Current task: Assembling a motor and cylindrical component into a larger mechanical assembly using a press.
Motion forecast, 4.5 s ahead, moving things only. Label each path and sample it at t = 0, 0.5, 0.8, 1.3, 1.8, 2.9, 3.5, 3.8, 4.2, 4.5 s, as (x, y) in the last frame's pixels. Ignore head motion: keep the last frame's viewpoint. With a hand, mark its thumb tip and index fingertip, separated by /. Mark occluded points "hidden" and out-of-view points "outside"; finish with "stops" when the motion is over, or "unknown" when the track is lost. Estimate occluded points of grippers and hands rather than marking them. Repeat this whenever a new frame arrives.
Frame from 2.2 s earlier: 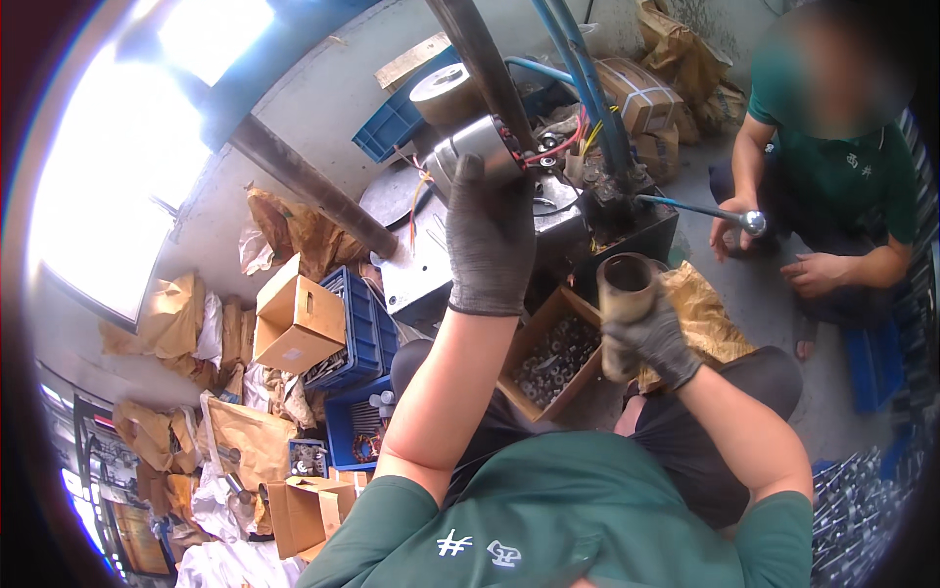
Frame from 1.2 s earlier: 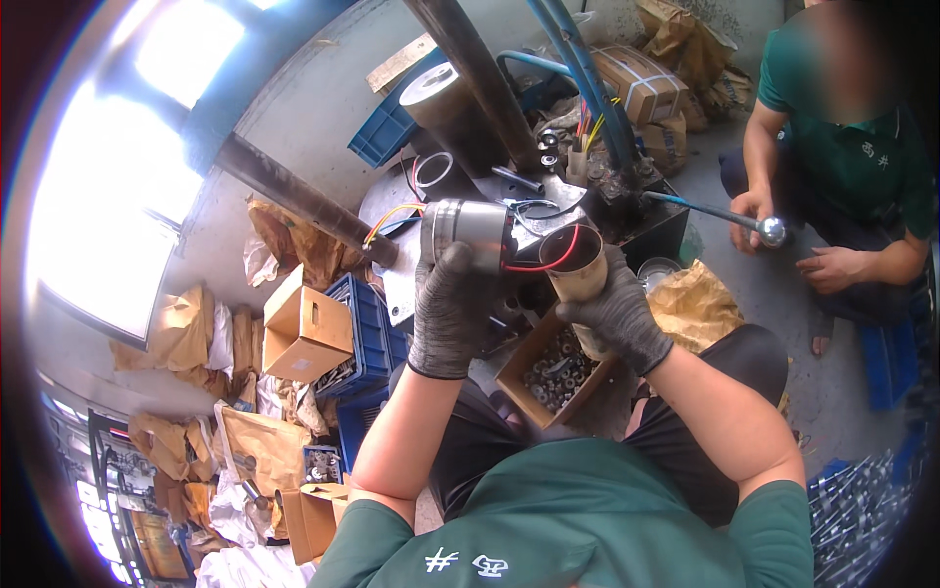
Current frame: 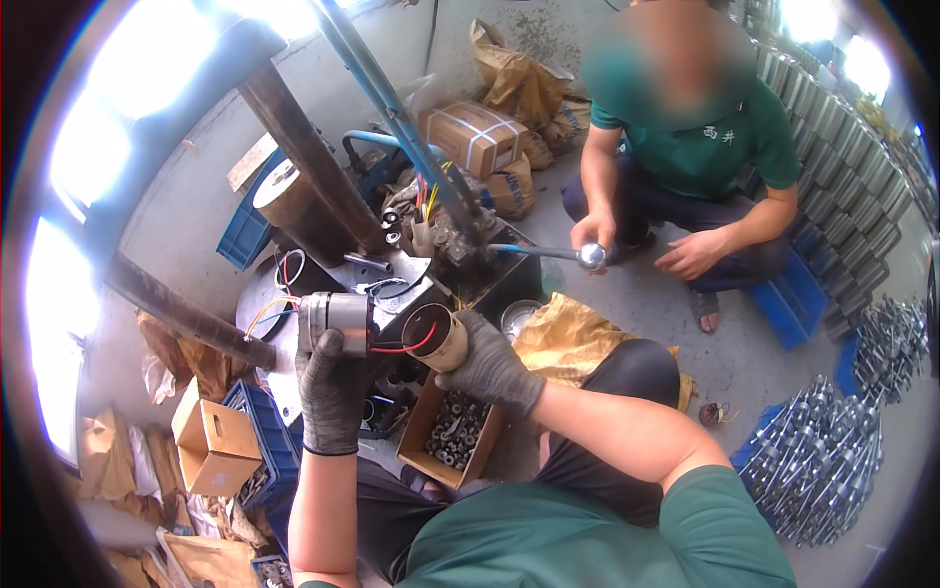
silver motor stator with coloured wires: (335, 323) (335, 329) (357, 353) (403, 434) (408, 487) (253, 406) (262, 389) (275, 385) (293, 366) (300, 366)
beige cylindrical motor housing: (444, 341) (448, 342) (499, 322) (484, 301) (481, 300) (440, 316) (462, 319) (452, 345) (423, 345) (423, 345)
left hand: (340, 338)/(339, 307) (331, 341)/(334, 304) (379, 372)/(345, 319) (424, 453)/(407, 403) (432, 520)/(414, 454) (235, 450)/(270, 393) (234, 422)/(267, 383) (242, 422)/(275, 375) (269, 383)/(304, 344) (278, 369)/(318, 339)
right hand: (439, 376)/(445, 325) (449, 374)/(453, 323) (478, 345)/(486, 296) (503, 250)/(494, 247) (501, 238)/(481, 248) (443, 332)/(442, 288) (436, 344)/(425, 305) (430, 366)/(416, 321) (426, 363)/(419, 321) (430, 370)/(421, 319)

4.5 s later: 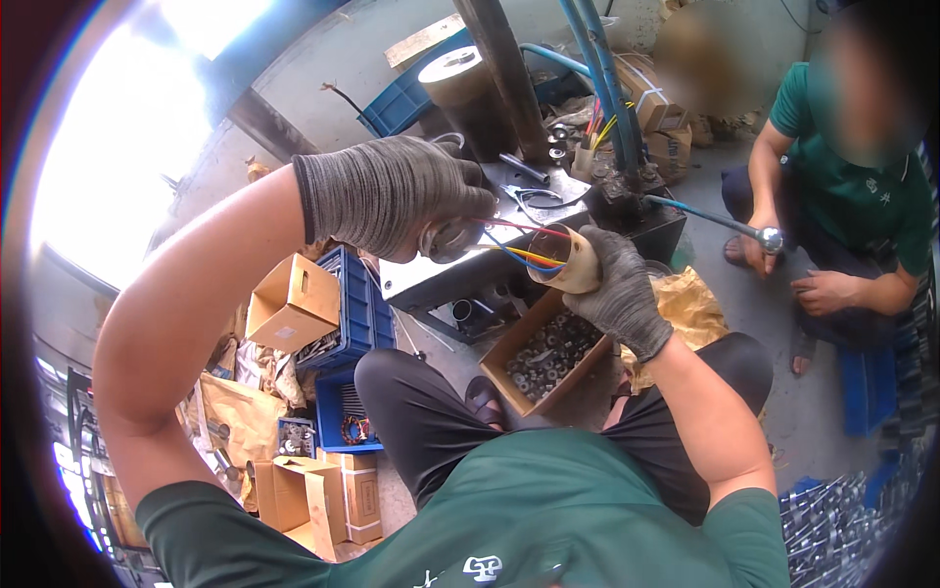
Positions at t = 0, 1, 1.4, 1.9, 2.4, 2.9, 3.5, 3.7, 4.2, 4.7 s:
silver motor stator with coloured wires: (449, 235) (512, 225) (512, 224) (520, 242) (495, 243) (491, 263) (503, 262) (498, 261) (508, 260) (547, 247)
beige cylindrical motor housing: (573, 262) (537, 260) (529, 269) (534, 274) (535, 283) (527, 290) (533, 295) (530, 294) (537, 296) (550, 304)
left hand: (423, 230)/(480, 214) (481, 229)/(513, 205) (485, 244)/(519, 210) (501, 249)/(552, 227) (470, 269)/(454, 187) (489, 301)/(485, 225) (515, 294)/(510, 230) (516, 253)/(516, 223) (524, 225)/(527, 230) (424, 248)/(460, 186)
right hand: (569, 288)/(581, 235) (534, 293)/(550, 230) (520, 302)/(540, 243) (519, 303)/(539, 238) (519, 316)/(536, 243) (513, 317)/(530, 250) (514, 325)/(536, 255) (511, 326)/(529, 251) (518, 322)/(537, 253) (532, 324)/(545, 238)

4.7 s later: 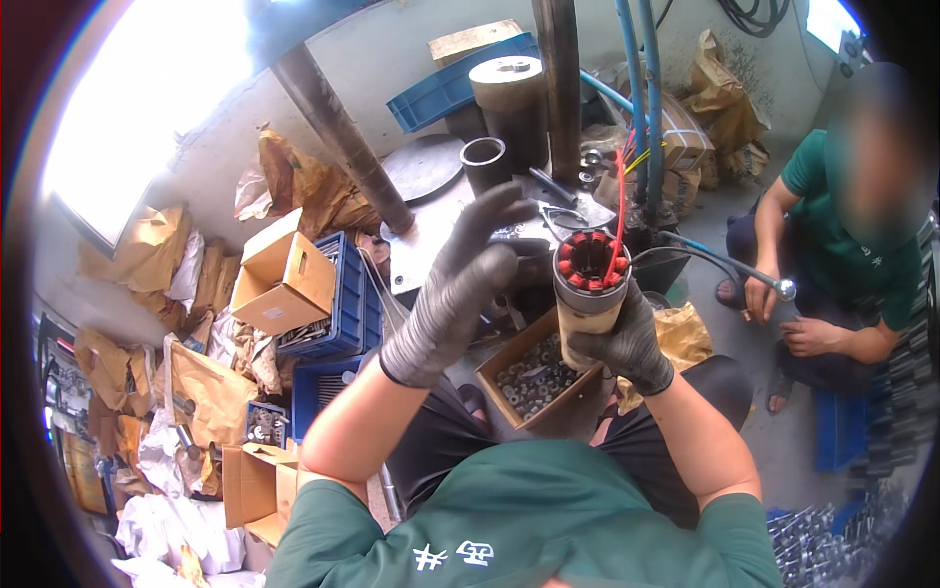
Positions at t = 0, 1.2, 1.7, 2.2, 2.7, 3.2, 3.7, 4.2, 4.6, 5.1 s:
silver motor stator with coloured wires: (592, 269) (433, 221) (425, 219) (416, 215) (405, 211) (377, 173) (395, 168) (405, 166) stops
beige cylindrical motor housing: (587, 323) (501, 251) (477, 239) (480, 260) (482, 283) (427, 216) (426, 219) (442, 218) (445, 202) (452, 201)
left hand: (519, 252)/(532, 196) (422, 207)/(455, 191) (426, 204)/(447, 195) (390, 212)/(431, 204) (410, 218)/(403, 184) (404, 181)/(382, 145) (419, 174)/(403, 143) (435, 207)/(402, 176) (460, 203)/(421, 179) (459, 200)/(423, 178)
right hand: (568, 340)/(589, 260) (478, 207)/(454, 226) (448, 190)/(423, 207) (445, 273)/(439, 238) (472, 327)/(466, 259) (424, 252)/(427, 197) (424, 252)/(427, 197) (387, 176)/(394, 132) (388, 174)/(390, 148) (393, 163)/(398, 140)

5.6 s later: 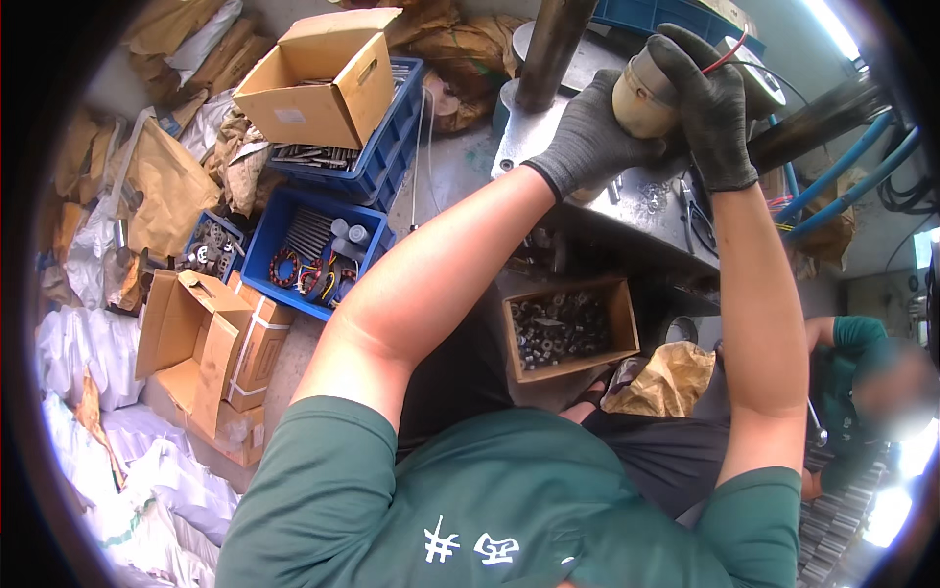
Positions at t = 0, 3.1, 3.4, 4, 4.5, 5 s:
beige cylindrical motor housing: (629, 126) (603, 150) stops
long steel pressing sleeve: hidden (372, 263) (417, 201) (652, 326) (791, 276) (803, 255)
left hand: (660, 148)/(625, 85) (395, 301)/(362, 253) (429, 275)/(405, 192) (643, 369)/(658, 292) (678, 33)/(640, 30) (689, 31)/(701, 16)
right hand: (661, 43)/(656, 31) (753, 72)/(744, 41) (764, 124)/(755, 93) (639, 357)/(682, 270) (804, 294)/(776, 242) (819, 273)/(798, 211)

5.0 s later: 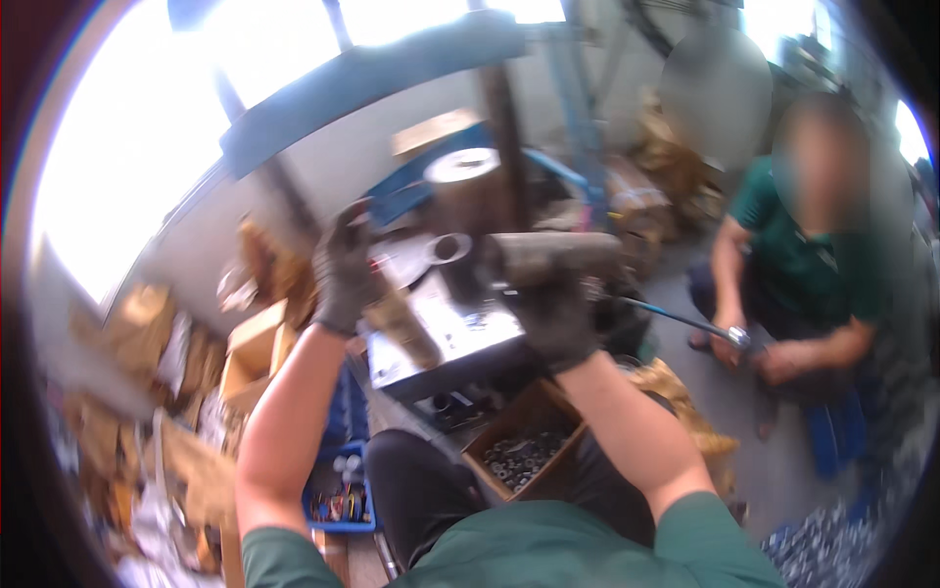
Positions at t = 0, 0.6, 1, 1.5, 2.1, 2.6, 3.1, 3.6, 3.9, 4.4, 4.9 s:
silver motor stator with coloured wires: (364, 276) (374, 279) (380, 277) (385, 274) (390, 272) (391, 283) (386, 283) hidden hidden hidden hidden
long steel pressing sleeve: (555, 257) (551, 256) (529, 211) (468, 176) (395, 179) (349, 211) (352, 209) (361, 243) (383, 240) (401, 231) (398, 233)
left hand: (372, 228)/(372, 208) (360, 231)/(363, 207) (382, 234)/(384, 202) (399, 230)/(398, 208) (414, 293)/(365, 271) (413, 280)/(378, 252) (409, 282)/(382, 254) (411, 277)/(368, 245) (406, 262)/(372, 241) (405, 266)/(384, 240) (401, 263)/(380, 239)
right hand: (575, 253)/(527, 237) (571, 245)/(514, 228) (491, 247)/(483, 216) (471, 160)/(436, 169) (377, 192)/(394, 172) (332, 239)/(353, 191) (336, 234)/(357, 190) (337, 247)/(354, 204) (402, 195)/(417, 165) (423, 182)/(433, 151) (425, 182)/(432, 146)

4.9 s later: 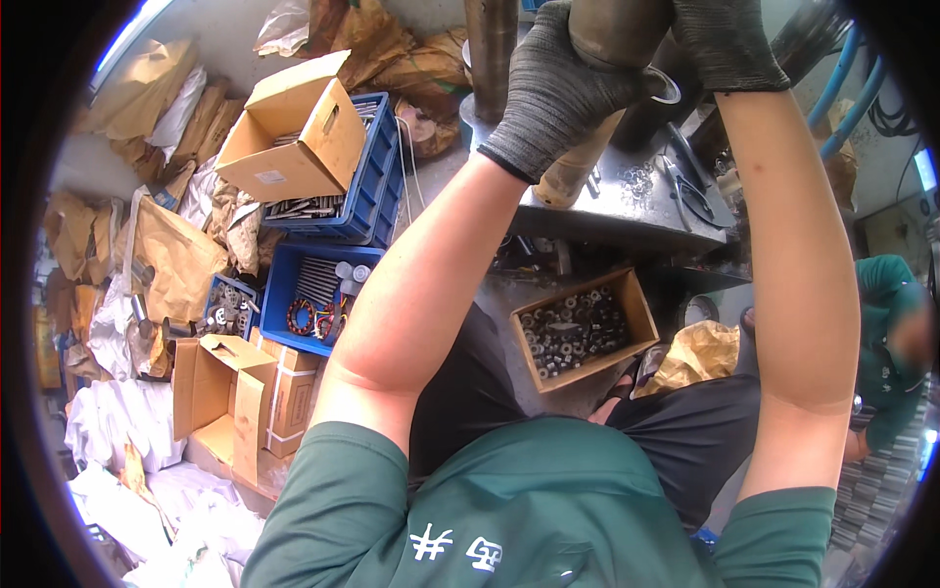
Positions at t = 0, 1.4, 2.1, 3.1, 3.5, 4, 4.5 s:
silver motor stator with coloured wires: hidden hidden hidden (582, 13) (584, 9) (613, 12) (590, 15)
beige cylindrical motor housing: (576, 162) hidden (559, 136) (573, 62) (579, 68) (620, 85) (596, 85)
long steel pressing sleeve: (623, 24) outside outside outside outside outside outside
blue press lever with metal ball knob: (826, 340) (826, 340) (826, 340) (826, 340) (826, 340) (826, 340) (809, 317)
left hand: (665, 67)/(640, 15) (672, 92)/(610, 24) (631, 32)/outside outside outside outside outside
right hand: outside outside (540, 194)/(570, 140) (545, 113)/(580, 91) (548, 123)/(589, 94) (795, 265)/(812, 222) (815, 380)/(812, 350)

